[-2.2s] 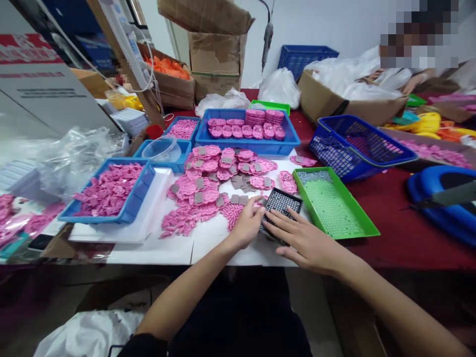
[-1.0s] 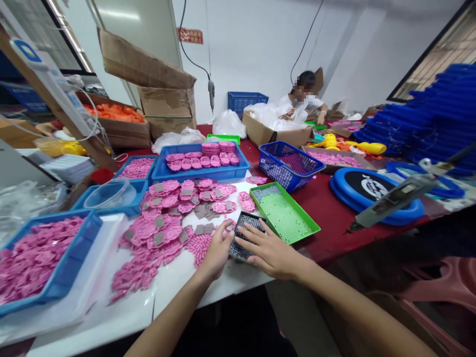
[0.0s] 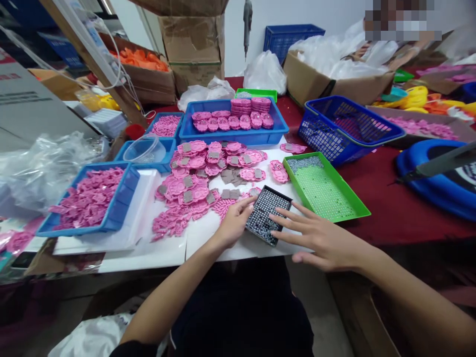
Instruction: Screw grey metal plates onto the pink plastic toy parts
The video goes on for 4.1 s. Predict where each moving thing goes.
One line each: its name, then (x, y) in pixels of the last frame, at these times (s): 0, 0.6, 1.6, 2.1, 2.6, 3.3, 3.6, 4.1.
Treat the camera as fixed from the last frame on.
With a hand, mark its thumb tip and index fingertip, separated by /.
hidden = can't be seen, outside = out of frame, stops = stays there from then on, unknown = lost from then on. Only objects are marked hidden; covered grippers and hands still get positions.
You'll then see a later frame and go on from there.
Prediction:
black perforated screw tray: (268, 214) (275, 222) (276, 222) (274, 219) stops
left hand: (258, 205)/(261, 196) (262, 213)/(266, 205) (259, 216)/(263, 206) stops
right hand: (290, 255)/(269, 231) (280, 246)/(266, 218) (280, 242)/(270, 212) (274, 249)/(270, 213) (264, 257)/(264, 222) (269, 270)/(263, 238) (271, 257)/(255, 232) (279, 271)/(259, 238)

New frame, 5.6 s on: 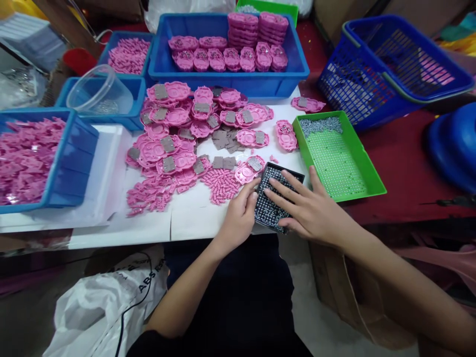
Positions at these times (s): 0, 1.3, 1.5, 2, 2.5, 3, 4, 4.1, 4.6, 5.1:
right hand: (273, 230)/(260, 198) (291, 240)/(280, 211) (288, 246)/(276, 216) (299, 232)/(285, 209) (293, 243)/(281, 221) (290, 237)/(280, 216) (294, 239)/(284, 218) (292, 239)/(283, 218) (289, 230)/(283, 206) (302, 197)/(304, 172)

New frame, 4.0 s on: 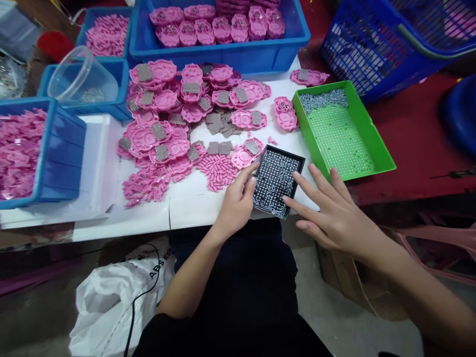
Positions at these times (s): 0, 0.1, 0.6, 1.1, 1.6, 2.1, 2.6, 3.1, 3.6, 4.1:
black perforated screw tray: (277, 181) (278, 181) (278, 183) (275, 178) (266, 172) stops
left hand: (256, 177)/(263, 163) (256, 177)/(264, 164) (256, 176)/(263, 163) (252, 179)/(257, 162) (245, 179)/(247, 159) stops
right hand: (295, 221)/(283, 199) (293, 222)/(282, 200) (289, 213)/(281, 187) (302, 178)/(305, 150) (293, 168)/(296, 149) (289, 169)/(293, 149) (272, 166)/(277, 137) (269, 165)/(268, 144) (253, 165)/(250, 140) (253, 164)/(251, 141)

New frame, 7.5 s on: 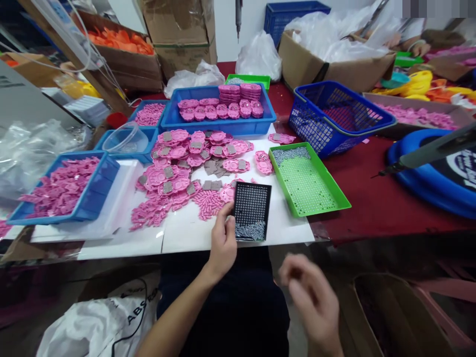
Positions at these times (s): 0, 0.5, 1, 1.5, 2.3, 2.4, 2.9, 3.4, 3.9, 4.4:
black perforated screw tray: (251, 211) (275, 223) (314, 191) (318, 183) (316, 181) (316, 182) (312, 184) (311, 192) stops
left hand: (232, 216)/(234, 203) (259, 232)/(261, 214) (261, 236)/(275, 218) (255, 231)/(259, 219) (262, 228)/(260, 217) (263, 227)/(260, 217) (263, 228)/(261, 216) (263, 228)/(261, 216) (264, 228)/(261, 217) (261, 227)/(257, 211)
right hand: (291, 277)/(282, 266) (291, 223)/(290, 214) (321, 178)/(322, 180) (320, 169)/(316, 167) (315, 168)/(310, 168) (315, 169)/(308, 169) (316, 172)/(303, 172) (309, 176)/(299, 179) (308, 184)/(301, 185) (267, 177)/(250, 151)

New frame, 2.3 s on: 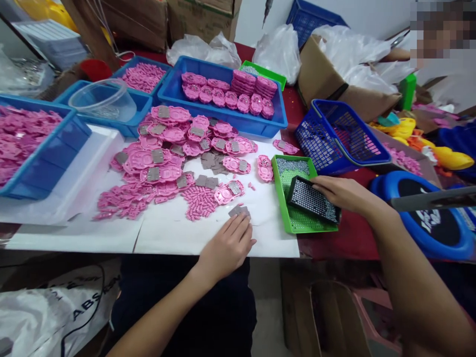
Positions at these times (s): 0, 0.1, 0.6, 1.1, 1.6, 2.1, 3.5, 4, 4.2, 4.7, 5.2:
black perforated screw tray: (314, 200) (314, 201) (312, 204) (309, 211) (308, 215) stops
pink plastic toy part: (264, 168) (264, 168) (264, 168) (264, 168) (264, 168) (267, 168) (253, 229) (256, 226) (256, 226) (255, 230) (259, 235)
grey metal plate: (241, 210) (241, 210) (241, 210) (241, 210) (241, 210) hidden (234, 209) (260, 219) (272, 224) (270, 244) (270, 246)
left hand: (256, 239)/(254, 226) (256, 238)/(254, 226) (256, 239)/(255, 226) (256, 239)/(255, 226) (256, 239)/(255, 226) (254, 237)/(252, 219) (249, 253)/(252, 238) (254, 254)/(254, 238) (250, 251)/(248, 239) (251, 243)/(253, 233) (258, 241)/(267, 227)
right hand: (315, 187)/(307, 184) (314, 188)/(306, 185) (315, 191)/(302, 187) (308, 194)/(296, 193) (305, 201)/(297, 199) (266, 184)/(255, 152) (241, 212)/(235, 209) (248, 206)/(249, 207) (274, 227)/(269, 225) (276, 258)/(273, 246) (273, 263)/(268, 245)

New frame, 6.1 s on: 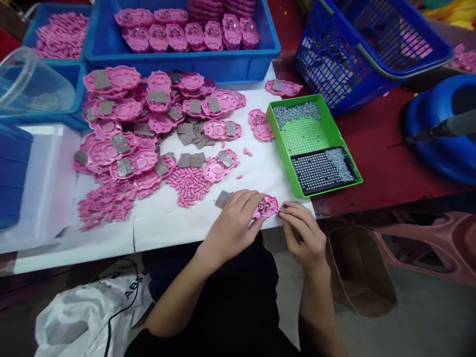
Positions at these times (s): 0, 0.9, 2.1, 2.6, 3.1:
grey metal plate: (282, 210) (292, 216) (265, 205) (266, 205) (270, 209)
left hand: (266, 215)/(271, 197) (267, 218)/(272, 197) (267, 216)/(273, 211) (265, 217)/(276, 208) (269, 220)/(279, 210)
right hand: (285, 224)/(277, 215) (291, 227)/(288, 219) unknown

